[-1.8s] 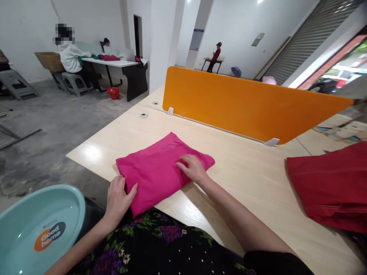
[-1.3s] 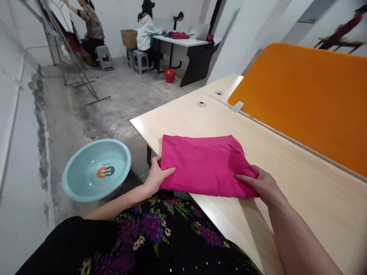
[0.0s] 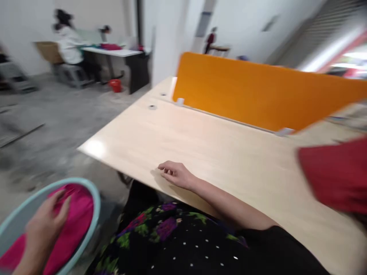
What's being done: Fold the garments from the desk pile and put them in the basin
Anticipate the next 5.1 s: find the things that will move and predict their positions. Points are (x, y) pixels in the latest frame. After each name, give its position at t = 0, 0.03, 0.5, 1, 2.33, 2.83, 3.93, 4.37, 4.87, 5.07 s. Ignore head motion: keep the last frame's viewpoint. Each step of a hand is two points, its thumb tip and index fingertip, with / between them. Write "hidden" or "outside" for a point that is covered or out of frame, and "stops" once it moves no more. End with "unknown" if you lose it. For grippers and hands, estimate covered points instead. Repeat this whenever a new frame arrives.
red jacket with white stitching: (338, 174) (338, 174) (338, 174) outside (202, 172) (210, 175) (223, 174) (212, 167) (207, 168) (208, 167)
right hand: (164, 174)/(158, 171) (174, 173)/(169, 169) (319, 203)/(313, 204) (313, 149)/(307, 150) (313, 155)/(312, 154) (234, 154)/(238, 140) (255, 166)/(257, 162) (264, 192)/(263, 189) (240, 155)/(234, 148) (252, 142)/(244, 143)

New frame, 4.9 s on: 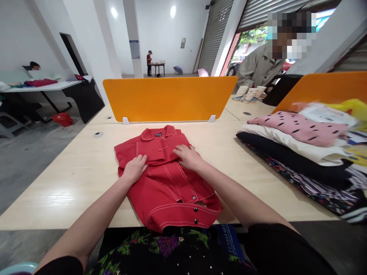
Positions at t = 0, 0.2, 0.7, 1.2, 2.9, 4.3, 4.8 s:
red jacket with white stitching: (166, 177) (167, 177) (168, 173) (154, 173) (159, 184) (170, 171) (168, 174)
left hand: (148, 164)/(147, 160) (128, 151)/(130, 153) (117, 168)/(115, 172) (114, 166)/(107, 164) (110, 201)/(108, 199) (143, 159)/(141, 152) (123, 190)/(118, 179)
right hand: (180, 157)/(175, 153) (186, 141)/(182, 143) (209, 160)/(209, 166) (187, 182)/(184, 180) (220, 198)/(219, 194) (200, 148)/(201, 143) unknown

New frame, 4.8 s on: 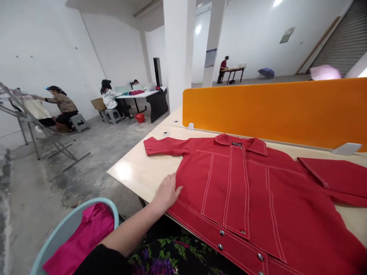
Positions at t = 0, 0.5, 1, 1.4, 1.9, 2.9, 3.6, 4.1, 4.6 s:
left hand: (182, 186)/(178, 174) (176, 194)/(172, 190) (171, 190)/(172, 185) (170, 190)/(169, 186) (169, 192)/(168, 189) (167, 194)/(171, 192) (159, 148)/(161, 146) (134, 148)/(133, 145) (159, 148)/(158, 142)

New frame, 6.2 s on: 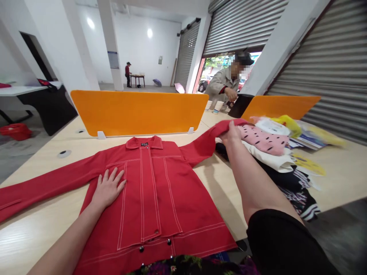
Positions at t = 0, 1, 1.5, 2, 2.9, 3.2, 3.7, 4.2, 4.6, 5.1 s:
red jacket with white stitching: (148, 191) (145, 199) (144, 198) (145, 198) (147, 197) (148, 196) (148, 196) (148, 196) (148, 196) (147, 199)
left hand: (122, 183)/(122, 171) (125, 183)/(122, 181) (58, 191)/(57, 186) unknown
right hand: (234, 117)/(226, 115) (152, 165)/(153, 155) (144, 178)/(141, 169) (147, 167)/(145, 160) (174, 158)/(174, 151) (159, 162)/(161, 152) (163, 159)/(166, 153) (167, 175)/(168, 164) (167, 173)/(167, 162) (198, 173)/(199, 167)

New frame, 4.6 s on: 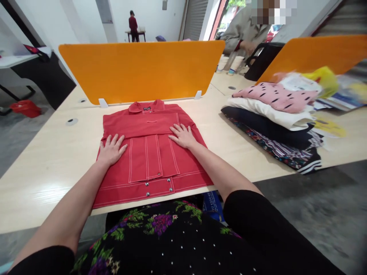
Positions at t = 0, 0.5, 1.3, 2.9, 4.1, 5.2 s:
left hand: (125, 146)/(123, 136) (122, 148)/(120, 138) (143, 140)/(141, 132) (154, 143)/(153, 135) (155, 143)/(153, 135) (159, 152)/(158, 140)
right hand: (170, 137)/(171, 128) (201, 136)/(203, 131) (187, 128)/(186, 130) (133, 110)/(136, 110) unknown

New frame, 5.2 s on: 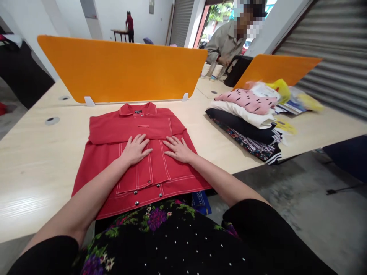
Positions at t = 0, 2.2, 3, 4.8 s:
red jacket with white stitching: (140, 153) (132, 150) (135, 152) (136, 149)
left hand: (151, 151)/(149, 140) (77, 122)/(77, 129) (90, 129)/(85, 129) unknown
right hand: (165, 153)/(163, 143) (170, 115)/(170, 118) (166, 120)/(166, 118) (175, 124)/(177, 128)

